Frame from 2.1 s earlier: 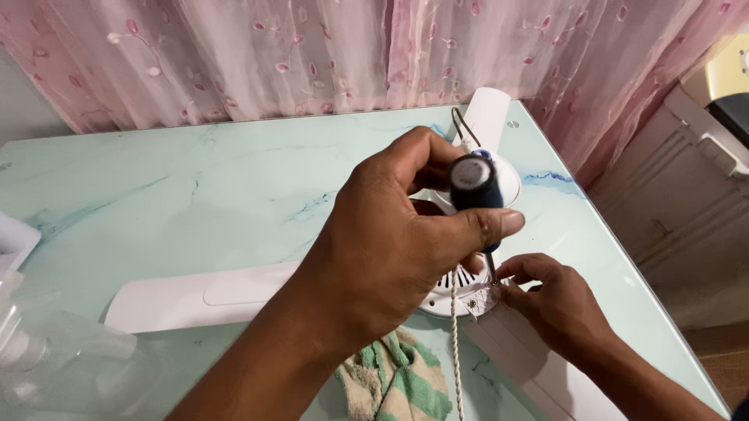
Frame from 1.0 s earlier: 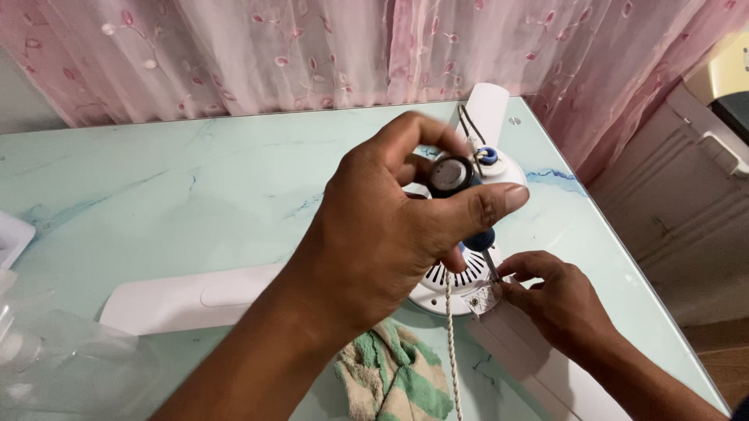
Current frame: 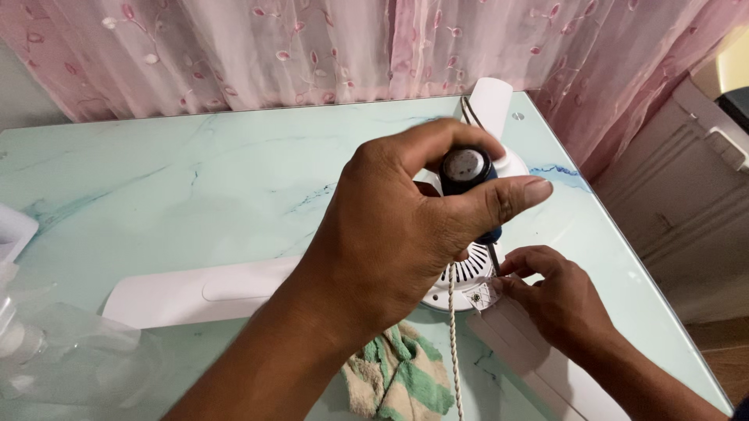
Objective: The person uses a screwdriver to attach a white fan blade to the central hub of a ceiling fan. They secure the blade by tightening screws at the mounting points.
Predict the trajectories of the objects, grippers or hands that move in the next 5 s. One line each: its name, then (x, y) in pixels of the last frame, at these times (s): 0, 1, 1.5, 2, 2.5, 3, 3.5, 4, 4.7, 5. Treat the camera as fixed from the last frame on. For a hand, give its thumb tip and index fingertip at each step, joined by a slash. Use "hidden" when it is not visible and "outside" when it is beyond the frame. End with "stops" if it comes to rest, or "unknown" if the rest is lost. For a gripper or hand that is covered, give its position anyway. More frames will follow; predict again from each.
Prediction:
blue and black screwdriver: (474, 194) (462, 193) (453, 193) (451, 195) (448, 196) (439, 197) (426, 208) (415, 216) (418, 214) (423, 210)
small metal screw: (497, 278) hidden hidden hidden hidden hidden hidden hidden (528, 269) (530, 270)
left hand: (538, 190)/(505, 197) (515, 172)/(498, 190) (504, 171)/(489, 184) (503, 176)/(484, 194) (496, 176)/(483, 196) (483, 175)/(474, 189) (450, 194)/(447, 195) (436, 199)/(434, 209) (443, 191)/(439, 202) (446, 187)/(444, 201)
right hand: (495, 281)/(503, 276) (492, 282)/(501, 276) (486, 287)/(510, 295) (497, 276)/(508, 283) (495, 280)/(514, 275) (495, 280)/(507, 266) (500, 284)/(510, 269) (502, 280)/(506, 277) (544, 266)/(541, 268) (547, 271)/(541, 272)

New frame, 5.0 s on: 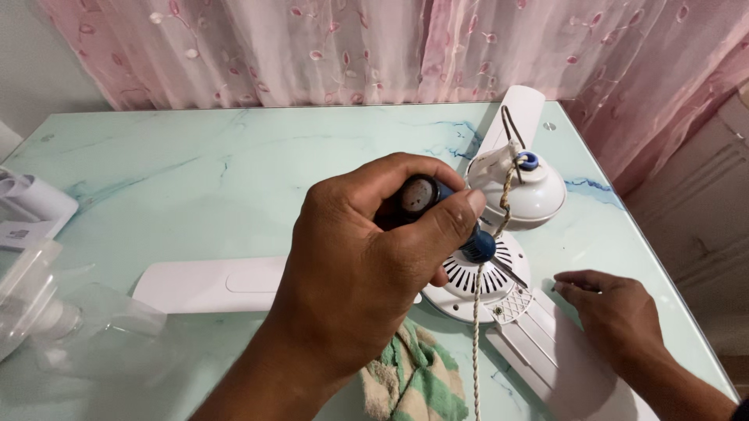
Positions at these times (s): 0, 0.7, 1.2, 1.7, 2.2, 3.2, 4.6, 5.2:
blue and black screwdriver: (451, 222) (460, 221) (469, 225) (476, 232) (479, 229) (495, 219) (535, 211) (526, 217)
left hand: (477, 201)/(472, 214) (487, 198)/(485, 212) (509, 217)/(498, 229) (522, 229)/(507, 237) (525, 228)/(513, 236) (545, 224)/(540, 202) (575, 224)/(573, 216) (564, 234)/(560, 204)
right hand: (567, 291)/(561, 291) (565, 281)/(566, 285) (530, 298)/(533, 300) (500, 319)/(507, 307) (501, 320)/(502, 309) (512, 315)/(518, 285) (487, 326)/(520, 283) (489, 327)/(521, 285)

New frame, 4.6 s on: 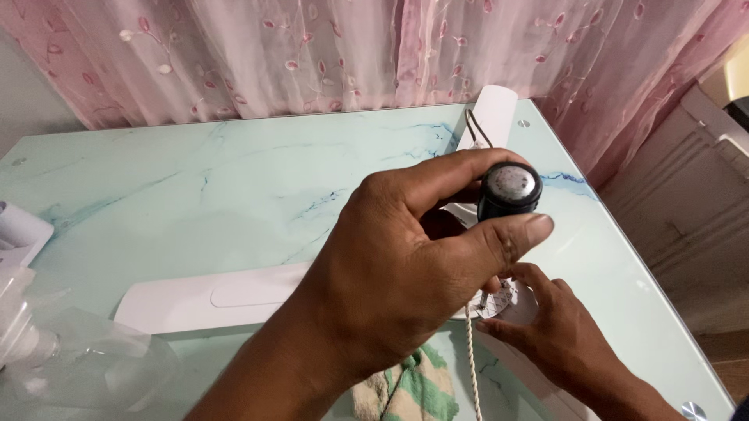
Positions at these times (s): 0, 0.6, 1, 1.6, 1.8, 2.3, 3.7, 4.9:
blue and black screwdriver: (504, 209) (497, 216) (494, 216) (464, 223) (458, 218) (477, 202) (473, 216) (460, 228)
left hand: (541, 220)/(542, 212) (532, 230)/(530, 201) (535, 239)/(530, 210) (537, 237)/(498, 172) (534, 224)/(506, 179) (495, 243)/(496, 196) (536, 217)/(474, 195) (506, 221)/(504, 182)
right hand: (476, 323)/(506, 278) (478, 324)/(507, 280) (482, 327)/(506, 282) (480, 325)/(505, 281) (475, 324)/(503, 283) (484, 311)/(506, 279) (475, 306)/(488, 291) (528, 302)/(522, 286)

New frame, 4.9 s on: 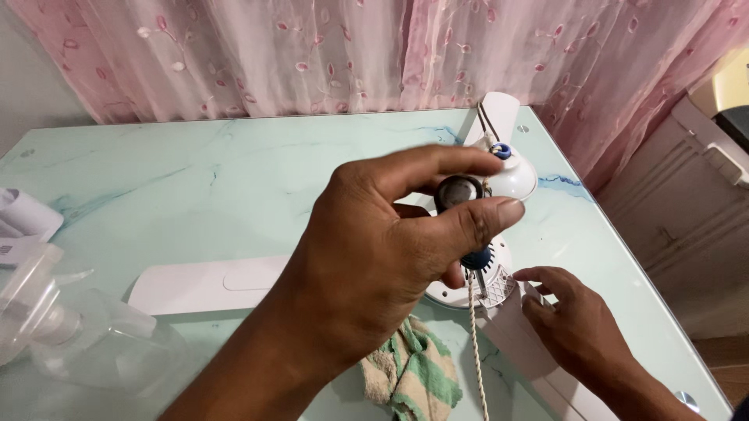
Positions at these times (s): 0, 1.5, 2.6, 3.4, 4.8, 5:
blue and black screwdriver: (467, 216) (473, 215) (482, 208) (480, 202) (491, 208) (483, 211)
left hand: (511, 208)/(508, 175) (507, 228)/(482, 216) (511, 221)/(488, 221) (493, 213)/(507, 159) (514, 226)/(509, 184) (535, 226)/(485, 207)
right hand: (524, 300)/(519, 284) (523, 298)/(523, 285) (522, 301)/(522, 282) (518, 298)/(524, 280) (505, 306)/(519, 281) (504, 306)/(521, 275)

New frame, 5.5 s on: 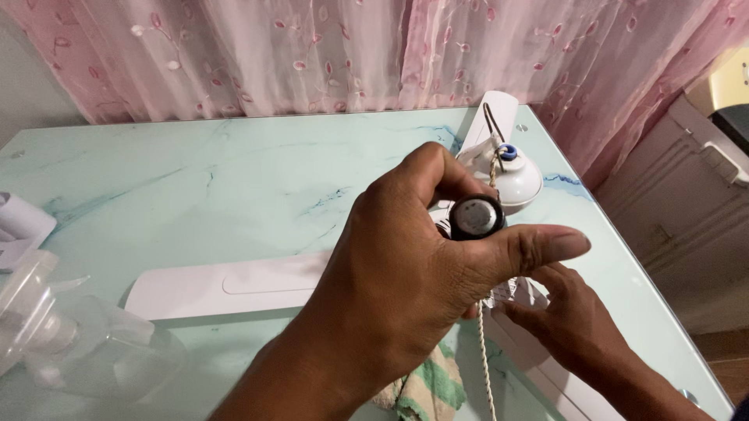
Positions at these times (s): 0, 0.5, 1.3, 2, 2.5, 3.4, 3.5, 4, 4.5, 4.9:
blue and black screwdriver: (477, 225) (489, 207) (486, 206) (476, 217) (496, 205) (487, 212) (484, 210) (466, 220) (475, 213) (471, 232)
left hand: (570, 241)/(491, 219) (519, 225)/(520, 185) (508, 231)/(515, 174) (545, 232)/(506, 181) (513, 231)/(527, 172) (494, 246)/(516, 187) (503, 232)/(518, 183) (530, 227)/(474, 205) (497, 235)/(520, 202) (535, 249)/(457, 231)
right hand: (497, 310)/(510, 282) (495, 309)/(510, 286) (492, 310)/(509, 276) (494, 307)/(509, 279) (490, 306)/(501, 294) (495, 309)/(507, 303) (515, 295)/(519, 288) (554, 294)/(539, 282) (548, 294)/(534, 286) (543, 297)/(532, 285)

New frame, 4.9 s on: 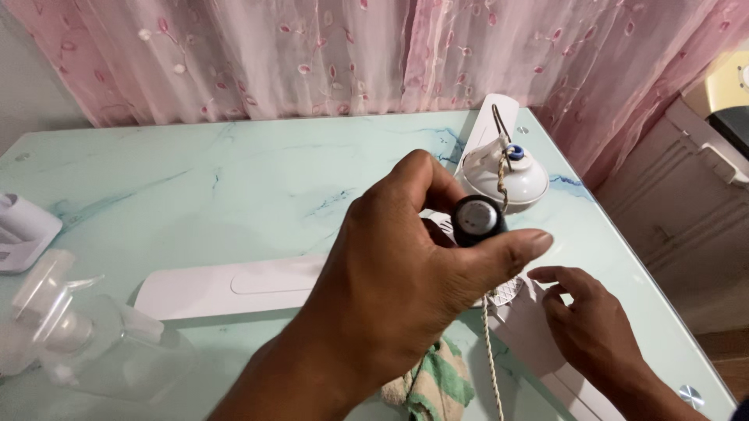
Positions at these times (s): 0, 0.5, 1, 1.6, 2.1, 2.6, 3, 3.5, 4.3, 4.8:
blue and black screwdriver: (480, 226) (476, 212) (486, 213) (485, 202) (489, 223) (501, 212) (494, 222) (493, 203) (494, 204) (513, 208)
left hand: (543, 241)/(465, 226) (525, 223)/(517, 203) (535, 232)/(477, 218) (498, 225)/(511, 166) (559, 236)/(506, 206) (532, 233)/(535, 185) (565, 240)/(489, 228) (501, 234)/(521, 177) (529, 220)/(530, 194) (546, 234)/(522, 217)
right hand: (547, 295)/(536, 282) (521, 299)/(522, 282) (527, 300)/(528, 279) (514, 303)/(528, 281) (509, 304)/(529, 279) (511, 306)/(525, 283) (519, 307)/(530, 278) (565, 302)/(560, 283) (541, 297)/(543, 280) (522, 287)/(535, 270)

